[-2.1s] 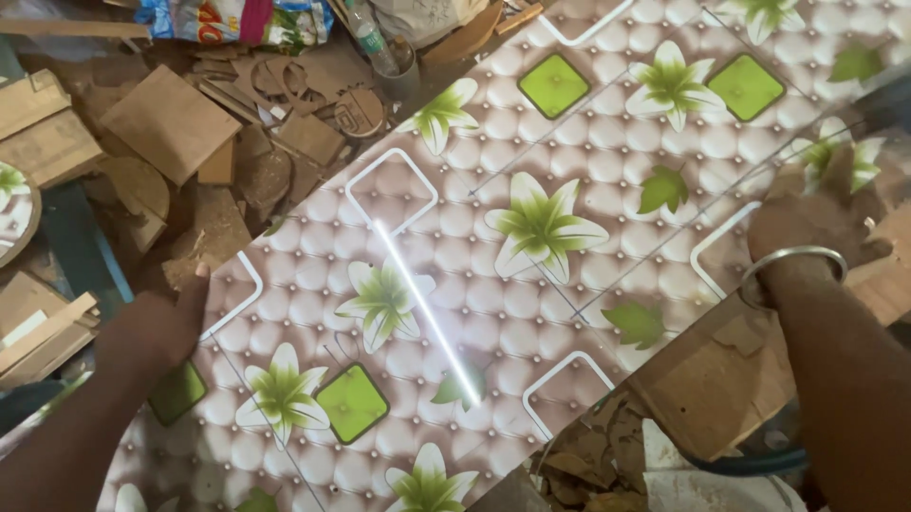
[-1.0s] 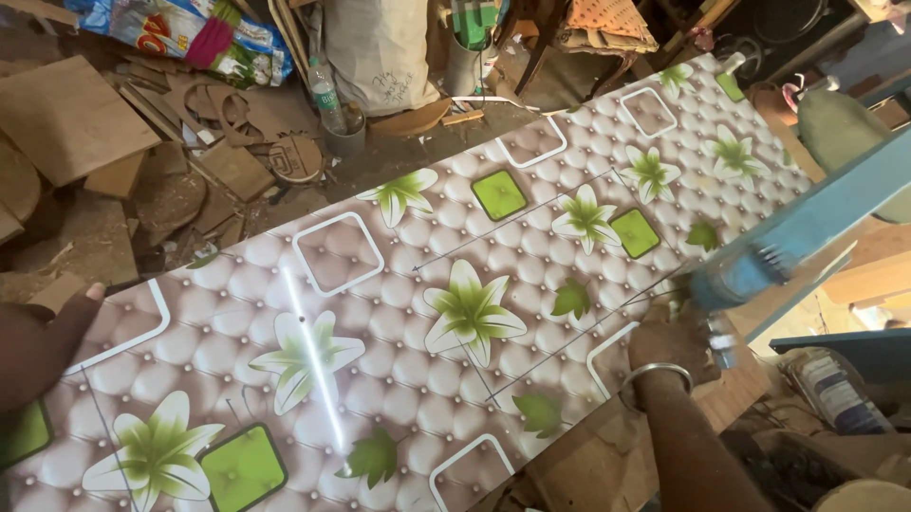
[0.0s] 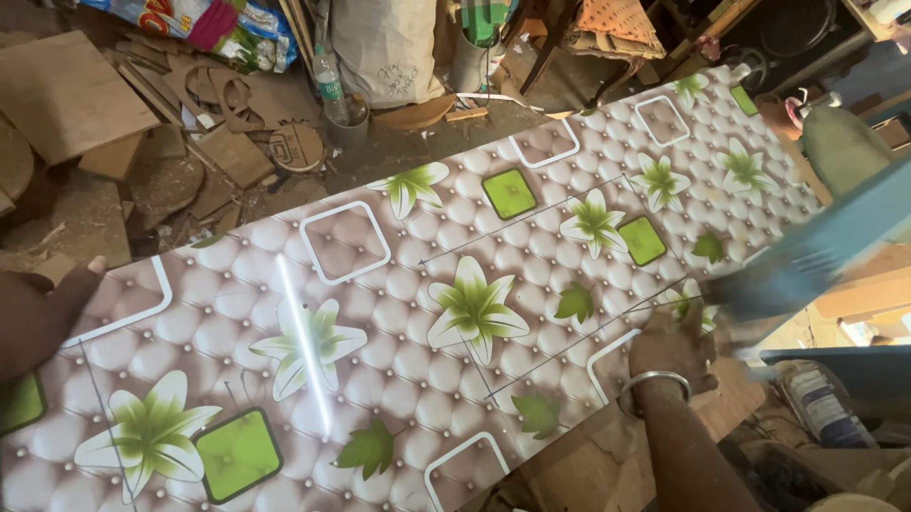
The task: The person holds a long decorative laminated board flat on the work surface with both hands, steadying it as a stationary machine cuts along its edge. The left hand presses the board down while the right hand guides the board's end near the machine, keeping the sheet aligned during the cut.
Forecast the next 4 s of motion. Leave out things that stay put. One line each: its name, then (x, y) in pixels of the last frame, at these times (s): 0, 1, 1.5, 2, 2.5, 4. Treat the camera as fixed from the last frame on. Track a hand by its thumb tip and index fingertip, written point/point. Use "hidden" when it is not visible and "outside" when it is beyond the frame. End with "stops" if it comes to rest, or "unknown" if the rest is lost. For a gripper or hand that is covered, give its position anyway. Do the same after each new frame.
left hand: (93, 268)/(62, 320) (103, 271)/(67, 326) (101, 290)/(79, 309) (100, 294)/(96, 294) (101, 264)/(65, 318) (101, 268)/(75, 303)
right hand: (661, 314)/(692, 302) (669, 317)/(702, 315) (668, 321)/(694, 322) (657, 328)/(666, 315) (656, 324)/(678, 307) (661, 325)/(694, 310)

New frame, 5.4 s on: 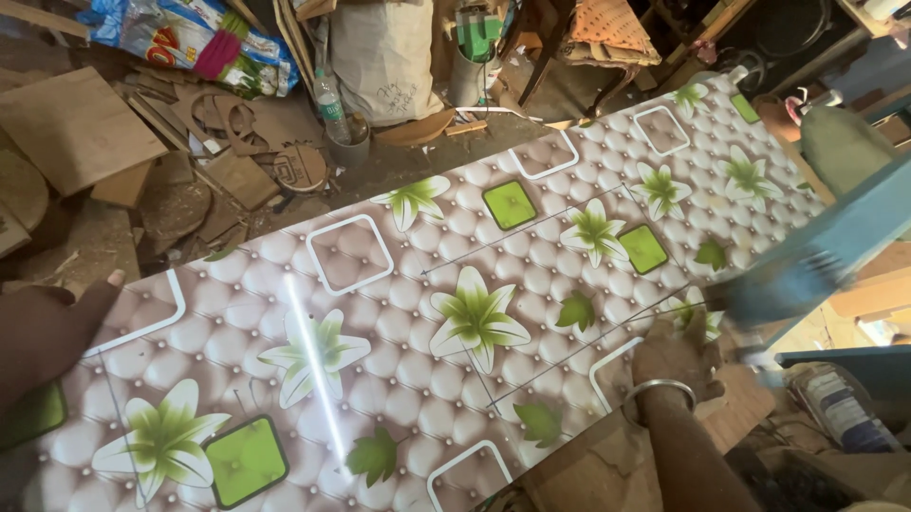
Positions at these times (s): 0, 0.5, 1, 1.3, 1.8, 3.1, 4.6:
left hand: (114, 278)/(84, 333) (120, 293)/(106, 313) (121, 285)/(98, 319) (119, 281)/(86, 329) (124, 290)/(110, 308) (118, 299)/(115, 291) (116, 280)/(94, 314)
right hand: (663, 317)/(695, 323) (666, 318)/(693, 321) (664, 317)/(694, 324) (664, 319)/(690, 321) (657, 328)/(666, 315) (659, 327)/(671, 317) (660, 331)/(661, 324)

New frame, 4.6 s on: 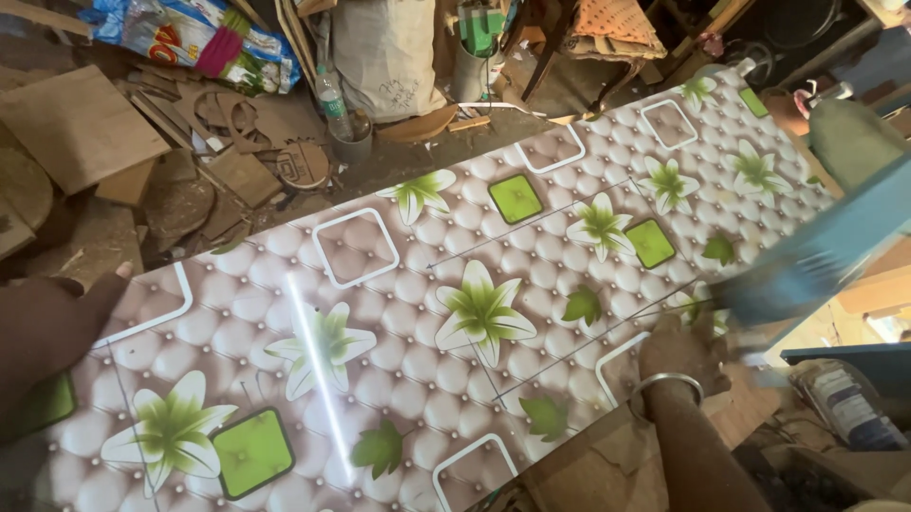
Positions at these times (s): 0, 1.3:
right hand: (665, 329)/(665, 323) (673, 313)/(702, 321)

